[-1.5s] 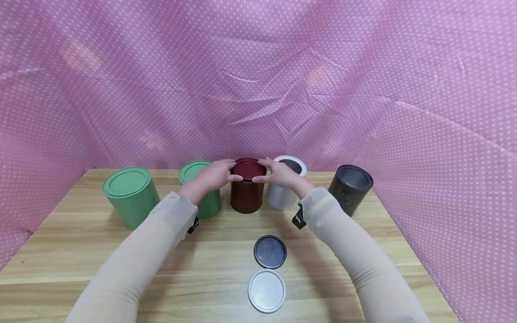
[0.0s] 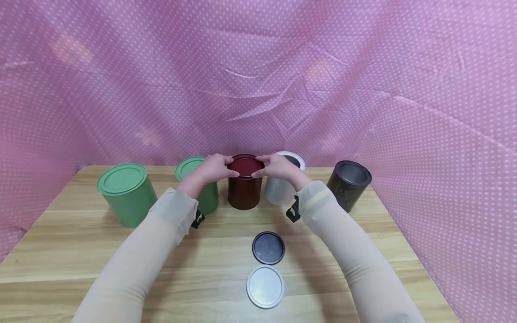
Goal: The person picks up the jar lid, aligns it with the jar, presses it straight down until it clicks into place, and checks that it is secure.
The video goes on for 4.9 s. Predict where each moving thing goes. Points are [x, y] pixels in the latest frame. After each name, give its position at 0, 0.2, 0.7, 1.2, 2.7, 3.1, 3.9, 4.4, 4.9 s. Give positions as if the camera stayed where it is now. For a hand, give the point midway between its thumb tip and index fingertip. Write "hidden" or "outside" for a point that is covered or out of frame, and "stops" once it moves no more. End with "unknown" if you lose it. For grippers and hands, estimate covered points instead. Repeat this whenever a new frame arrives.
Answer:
left hand: [234, 166] [233, 166] [232, 167] [234, 170] [233, 169] [233, 167] [249, 186] [246, 214] [244, 256]
right hand: [250, 166] [249, 166] [249, 166] [250, 168] [250, 168] [249, 165] [263, 179] [272, 211] [281, 256]

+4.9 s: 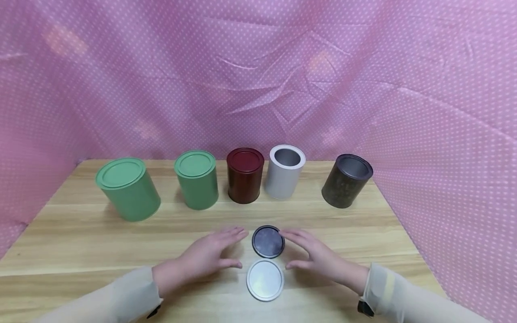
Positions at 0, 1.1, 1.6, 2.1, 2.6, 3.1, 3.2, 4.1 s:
white round lid: [265, 280] [265, 280] [265, 280] [267, 281] [266, 277] [262, 263] [262, 259] [266, 229]
left hand: [242, 248] [249, 280] [251, 279] [252, 280] [252, 274] [247, 261] [247, 257] [250, 226]
right hand: [279, 249] [274, 279] [273, 279] [274, 280] [272, 276] [268, 262] [269, 258] [275, 227]

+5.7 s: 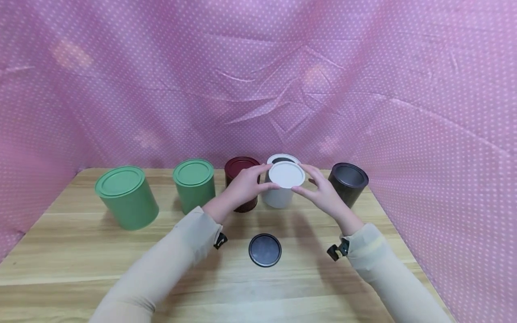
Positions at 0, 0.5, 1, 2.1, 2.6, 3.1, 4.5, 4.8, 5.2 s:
white round lid: [287, 175] [285, 165] [284, 160] [286, 165] stops
left hand: [272, 175] [272, 165] [272, 160] [274, 166] [274, 168] [273, 168] [271, 172] stops
right hand: [291, 176] [289, 166] [289, 161] [290, 166] stops

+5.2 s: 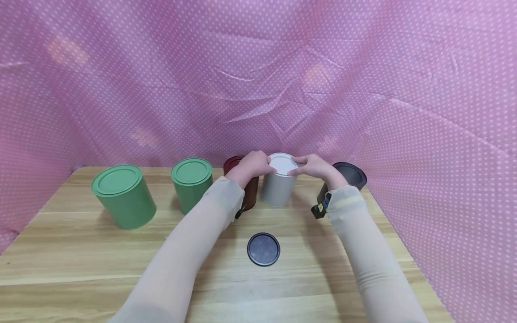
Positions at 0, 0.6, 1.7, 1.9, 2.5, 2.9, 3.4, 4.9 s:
left hand: [267, 170] [272, 175] [270, 174] [271, 186] [262, 230] [257, 240] [257, 246] [255, 252]
right hand: [286, 166] [290, 169] [297, 174] [297, 183] [287, 215] [276, 238] [272, 250] [273, 253]

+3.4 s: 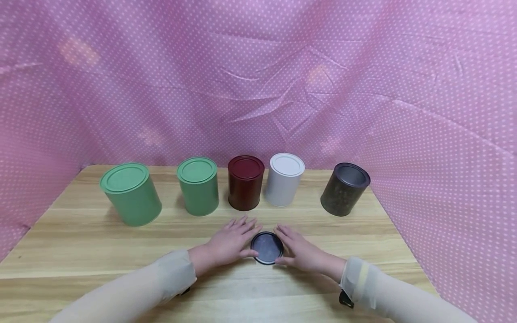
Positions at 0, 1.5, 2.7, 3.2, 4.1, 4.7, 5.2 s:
black round lid: [267, 248] [267, 249] [270, 246] [275, 235] [302, 210] [325, 196] [339, 190]
left hand: [257, 240] [255, 246] [258, 244] [265, 233] [291, 208] [311, 195] [326, 187]
right hand: [272, 244] [272, 247] [273, 244] [279, 235] [306, 211] [329, 197] [343, 190]

